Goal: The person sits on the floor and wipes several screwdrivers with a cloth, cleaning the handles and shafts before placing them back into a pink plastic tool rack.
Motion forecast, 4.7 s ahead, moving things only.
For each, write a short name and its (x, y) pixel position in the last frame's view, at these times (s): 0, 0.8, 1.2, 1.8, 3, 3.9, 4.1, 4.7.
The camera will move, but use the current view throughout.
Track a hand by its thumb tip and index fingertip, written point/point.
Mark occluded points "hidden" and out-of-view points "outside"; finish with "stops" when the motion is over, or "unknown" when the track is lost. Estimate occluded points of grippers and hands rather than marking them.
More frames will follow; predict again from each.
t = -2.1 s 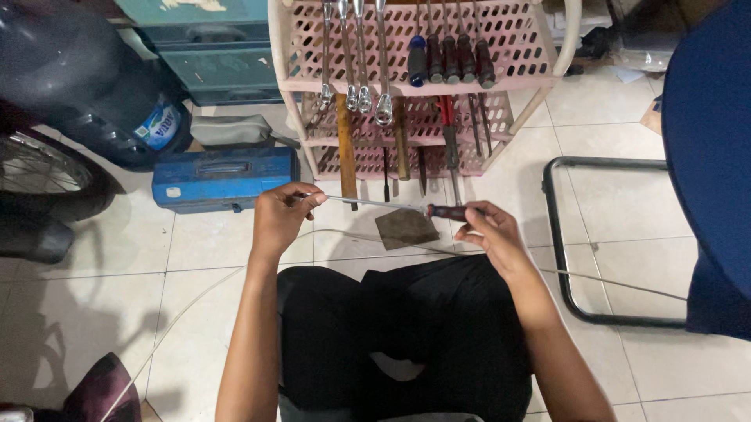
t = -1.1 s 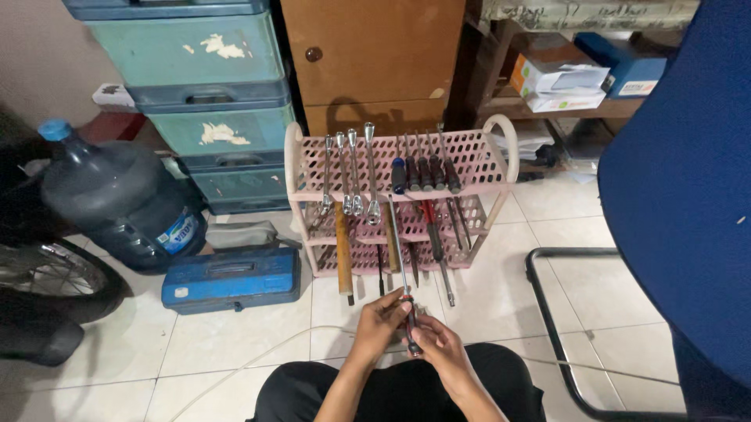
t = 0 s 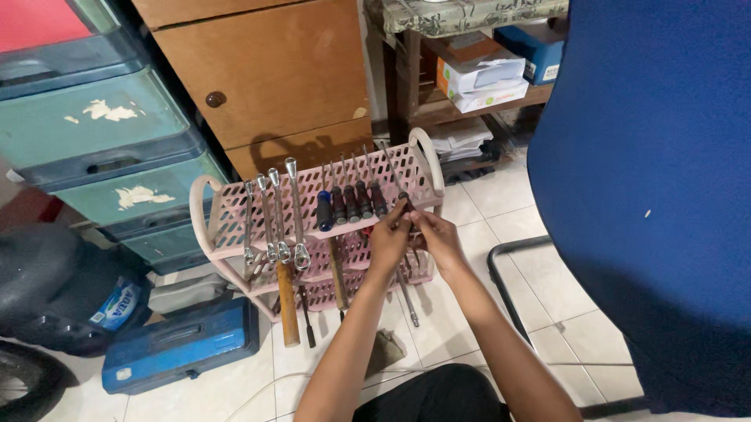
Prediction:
black and red screwdriver: (400, 191) (409, 175) stops
black and red screwdriver: (372, 178) (372, 178) (372, 178) (372, 178) (390, 203) (365, 285) (350, 291) (333, 314)
left hand: (408, 216)/(403, 199) (418, 208)/(413, 191) (416, 211)/(403, 193) (392, 256)/(381, 239) (388, 232)/(391, 225) (306, 261)/(317, 253) (264, 290)/(275, 281) (237, 352)/(251, 343)
right hand: (416, 216)/(407, 215) (423, 205)/(422, 197) (421, 204)/(424, 195) (406, 250)/(406, 248) (402, 256)/(401, 260) (409, 349)/(409, 341) (403, 333)/(403, 325) (379, 318)/(381, 305)

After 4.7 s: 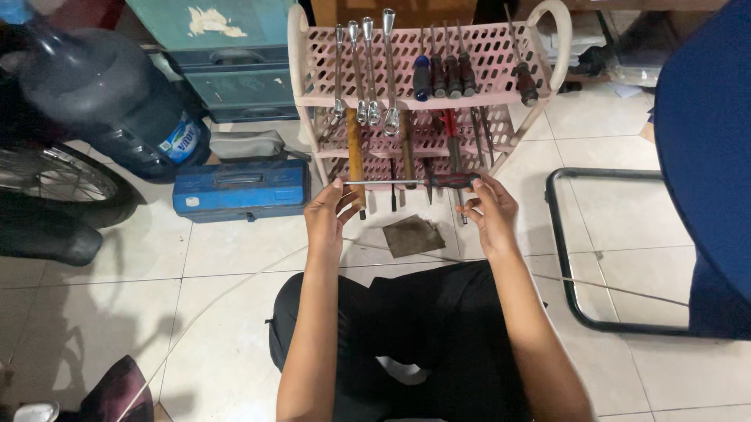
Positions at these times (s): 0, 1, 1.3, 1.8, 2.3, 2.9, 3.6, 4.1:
black and red screwdriver: (414, 182) (414, 195) (417, 198) (401, 198) (409, 199) (387, 205) (370, 218) (390, 218)
left hand: (337, 183)/(348, 181) (338, 191)/(344, 184) (342, 200)/(347, 190) (327, 178)/(332, 172) (337, 167)/(343, 161) (369, 182)/(373, 173) (361, 208)/(370, 207) (344, 215)/(352, 218)
right hand: (477, 183)/(475, 175) (476, 197)/(474, 190) (480, 200)/(477, 191) (458, 218)/(456, 206) (455, 234)/(464, 219) (416, 253)/(417, 239) (410, 255)/(404, 246) (451, 220)/(449, 212)

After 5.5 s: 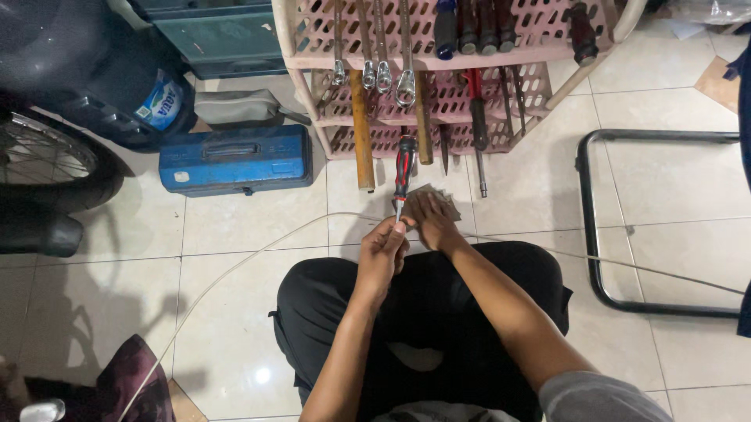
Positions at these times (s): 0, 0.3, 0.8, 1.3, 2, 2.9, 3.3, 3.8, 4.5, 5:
black and red screwdriver: (399, 206) (399, 207) (419, 217) (450, 226) (441, 224) (465, 237) (458, 231) (453, 229) (448, 228) (455, 234)
dirty olive-brown cloth: (432, 202) (422, 206) (478, 197) (468, 176) (445, 193) (490, 205) (476, 207) (468, 220) (456, 237) (464, 204)
left hand: (401, 223)/(413, 225) (402, 223)/(415, 225) (421, 236)/(432, 233) (449, 249)/(464, 249) (441, 245)/(452, 242) (458, 253)/(454, 262) (449, 250)/(449, 260) (447, 249)/(446, 255) (441, 249)/(441, 259) (450, 253)/(447, 266)
right hand: (414, 223)/(411, 195) (428, 194)/(421, 192) (529, 192)/(485, 180) (490, 190)/(477, 176) (458, 203)/(453, 183) (490, 173)/(486, 193) (494, 174)/(481, 172) (506, 201)/(477, 193) (478, 210)/(456, 205) (501, 191)/(481, 182)

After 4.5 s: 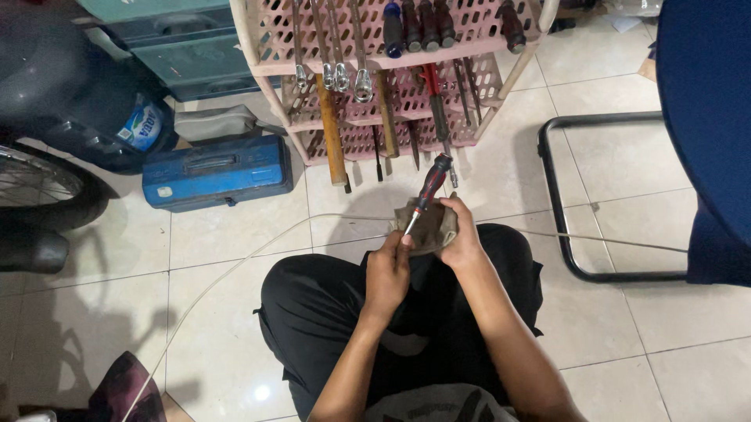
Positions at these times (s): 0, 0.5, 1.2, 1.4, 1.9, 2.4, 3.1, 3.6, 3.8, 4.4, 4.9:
black and red screwdriver: (414, 217) (421, 221) (417, 218) (414, 218) (421, 223) (423, 225) (420, 221) (426, 223) (418, 219) (415, 217) (439, 233)
dirty olive-brown cloth: (425, 225) (427, 192) (426, 179) (419, 189) (416, 191) (422, 186) (415, 188) (429, 199) (417, 186) (423, 185) (447, 207)
left hand: (407, 234)/(410, 245) (415, 237)/(416, 251) (410, 236)/(413, 252) (406, 235)/(410, 251) (414, 239)/(421, 260) (419, 246)/(426, 253) (413, 243)/(430, 257) (421, 248)/(429, 251) (420, 241)/(423, 236) (411, 236)/(420, 240) (427, 256)/(438, 263)
right hand: (443, 198)/(423, 196) (461, 177)/(441, 171) (467, 170)/(440, 165) (462, 177)/(435, 176) (459, 172)/(435, 172) (467, 170)/(438, 170) (458, 166)/(433, 170) (455, 171)/(427, 168) (446, 164)/(427, 167) (457, 179)/(435, 174) (477, 173)/(444, 182)

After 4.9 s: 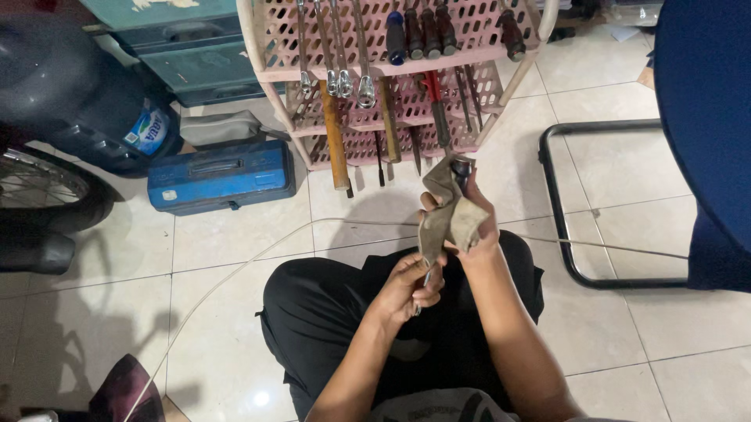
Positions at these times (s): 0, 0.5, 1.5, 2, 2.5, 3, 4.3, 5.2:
black and red screwdriver: (440, 234) (439, 225) (425, 220) (443, 221) (442, 221) (439, 222) (433, 236) (425, 228)
dirty olive-brown cloth: (448, 209) (432, 195) (422, 189) (447, 200) (441, 191) (440, 206) (444, 175) (449, 200)
left hand: (428, 258)/(439, 265) (427, 248)/(436, 263) (420, 242)/(427, 243) (432, 255)/(441, 262) (427, 245)/(437, 254) (423, 249)/(431, 259) (422, 256)/(432, 266) (398, 247)/(393, 237)
right hand: (477, 176)/(446, 184) (475, 170)/(445, 164) (463, 177)/(436, 168) (486, 157)/(450, 168) (483, 165)/(455, 162) (478, 166)/(447, 167) (453, 179)/(447, 171) (482, 168)/(461, 176)

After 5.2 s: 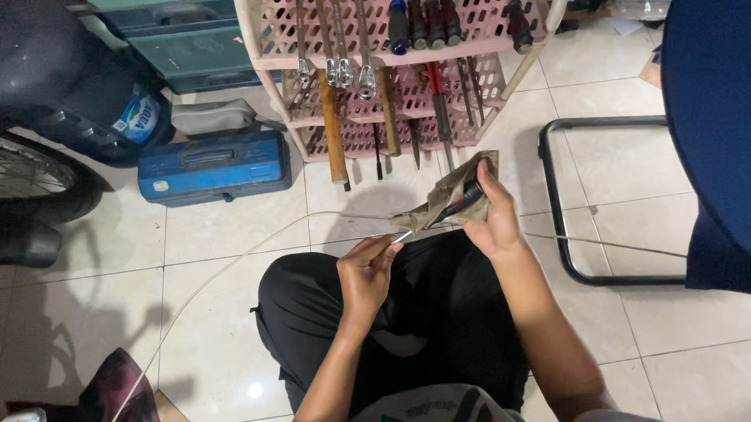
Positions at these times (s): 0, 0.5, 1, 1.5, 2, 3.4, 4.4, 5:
black and red screwdriver: (427, 224) (438, 238) (421, 223) (412, 220) (419, 213) (416, 180) (436, 186) (457, 196)
dirty olive-brown cloth: (452, 196) (465, 229) (424, 231) (404, 211) (405, 214) (500, 147) (430, 194) (456, 208)
left hand: (399, 244)/(394, 233) (420, 255)/(430, 265) (420, 259)/(425, 254) (413, 243)/(413, 245) (417, 241)/(420, 253) (405, 215)/(409, 215) (413, 230)/(433, 241) (441, 250)/(444, 230)
right hand: (487, 164)/(465, 172) (485, 179)/(466, 199) (454, 191)/(415, 192) (429, 215)/(414, 209) (423, 201)/(410, 191) (542, 139)/(510, 125) (449, 183)/(435, 170) (465, 182)/(450, 181)

